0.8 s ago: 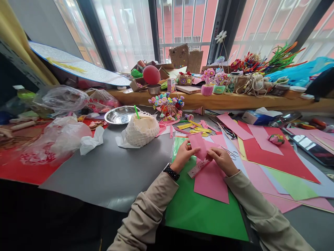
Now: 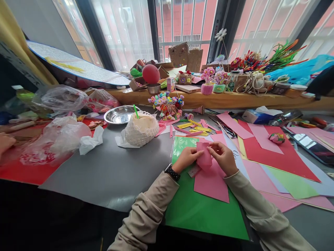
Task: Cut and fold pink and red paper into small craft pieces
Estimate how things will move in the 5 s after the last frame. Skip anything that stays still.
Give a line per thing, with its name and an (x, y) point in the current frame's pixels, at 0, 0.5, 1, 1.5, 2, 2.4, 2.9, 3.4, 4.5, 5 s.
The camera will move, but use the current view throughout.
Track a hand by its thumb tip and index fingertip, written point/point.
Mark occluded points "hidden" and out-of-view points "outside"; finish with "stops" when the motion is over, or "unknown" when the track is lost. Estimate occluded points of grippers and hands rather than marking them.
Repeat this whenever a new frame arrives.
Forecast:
left hand: (204, 152)/(201, 160) (201, 146)/(199, 155) (201, 147)/(201, 152) (202, 149)/(204, 154) (203, 148)/(202, 153) (202, 148)/(203, 152) (204, 152)/(203, 157) (205, 152)/(202, 159) (206, 155)/(205, 161) (207, 155)/(205, 160)
right hand: (208, 148)/(208, 146) (210, 151)/(203, 143) (209, 151)/(203, 144) (210, 149)/(207, 142) (210, 151)/(203, 145) (209, 152)/(202, 145) (208, 149)/(207, 151) (208, 149)/(208, 153) (208, 149)/(207, 152) (211, 146)/(211, 154)

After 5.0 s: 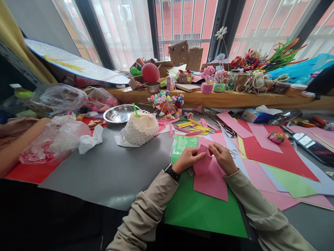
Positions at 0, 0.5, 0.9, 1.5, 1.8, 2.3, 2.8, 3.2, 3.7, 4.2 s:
small folded pink paper piece: (202, 159) (202, 158) (202, 158) (205, 151) (206, 137) (200, 141) (202, 141) stops
left hand: (206, 154)/(204, 159) (205, 152)/(198, 158) (204, 151)/(199, 157) (204, 149)/(203, 143) (204, 149)/(203, 145) (203, 148)/(204, 149) (199, 145)/(199, 148) (199, 144)/(199, 147) (202, 147)/(202, 151) (205, 150)/(205, 153)
right hand: (210, 145)/(210, 153) (207, 148)/(209, 155) (207, 148)/(210, 156) (212, 144)/(213, 148) (214, 142)/(215, 145) (208, 148)/(210, 152) (205, 150)/(207, 156) (209, 151)/(204, 147) stops

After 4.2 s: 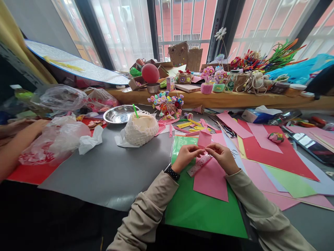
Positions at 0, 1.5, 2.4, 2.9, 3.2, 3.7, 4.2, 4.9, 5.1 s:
small folded pink paper piece: (204, 142) (200, 139) (198, 141) (195, 141) (194, 140) (194, 141) (192, 143) (201, 146) (202, 147)
left hand: (204, 151)/(204, 154) (202, 149)/(203, 148) (201, 149)/(203, 149) (201, 147)/(201, 148) (200, 146)/(201, 146) (200, 148)/(199, 149) (198, 146)/(197, 144) (194, 142)/(196, 141) (198, 145)/(198, 143)
right hand: (207, 150)/(206, 149) (206, 149)/(206, 149) (204, 151)/(204, 155) (202, 152)/(201, 155) (202, 152)/(202, 155) (204, 151)/(202, 155) (205, 149)/(203, 152) (211, 146)/(210, 148) (210, 146)/(208, 144)

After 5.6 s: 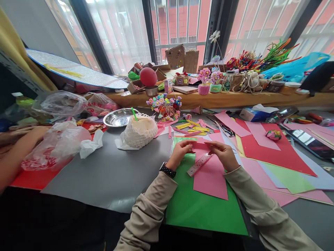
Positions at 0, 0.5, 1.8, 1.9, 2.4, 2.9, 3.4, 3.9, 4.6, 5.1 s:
small folded pink paper piece: (201, 148) (200, 150) (200, 154) (201, 154) (201, 154) (201, 155) (202, 152) (197, 145) (198, 146) (198, 148)
left hand: (194, 146)/(197, 142) (196, 144)/(197, 146) (199, 150)/(200, 151) (200, 150)/(200, 151) (199, 149)/(200, 151) (200, 151)/(199, 153) (201, 151)/(200, 152) (198, 146)/(199, 147) (199, 147)/(201, 149) (200, 149)/(201, 150)
right hand: (209, 147)/(204, 143) (209, 148)/(203, 146) (205, 150)/(202, 151) (204, 150)/(201, 151) (204, 149)/(204, 152) (205, 150)/(205, 151) (206, 148)/(206, 149) (204, 149)/(204, 154) (202, 151)/(207, 156) (201, 153)/(207, 159)

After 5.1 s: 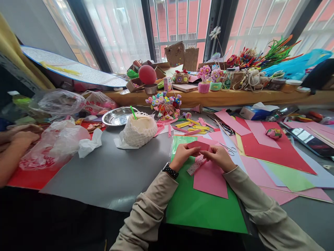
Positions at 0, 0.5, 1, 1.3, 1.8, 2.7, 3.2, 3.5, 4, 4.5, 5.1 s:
left hand: (201, 148)/(201, 149) (198, 145)/(199, 146) (196, 146)/(198, 143) (197, 144)/(199, 144) (198, 146)/(199, 145) (200, 148)/(200, 150) (196, 145)/(196, 148) (195, 145)/(196, 148) (196, 145)/(196, 148) (196, 144)/(192, 140) (198, 146)/(192, 139)
right hand: (201, 152)/(207, 157) (207, 146)/(207, 148) (208, 146)/(204, 143) (209, 147)/(204, 144) (207, 147)/(203, 143) (205, 149)/(203, 151) (204, 147)/(203, 151) (205, 147)/(204, 150) (213, 142)/(208, 144) (207, 145)/(207, 149) (200, 152)/(200, 155)

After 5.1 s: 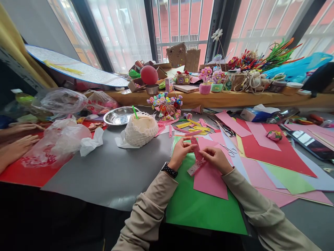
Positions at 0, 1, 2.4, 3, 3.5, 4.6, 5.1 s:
left hand: (198, 146)/(193, 139) (205, 157)/(203, 146) (201, 150)/(202, 147) (199, 147)/(198, 146) (196, 144)/(195, 143) (196, 143)/(195, 143) (197, 145)/(196, 144)
right hand: (201, 152)/(201, 156) (206, 147)/(207, 154) (207, 148)/(205, 147) (205, 148)/(204, 147) (207, 147)/(206, 145) stops

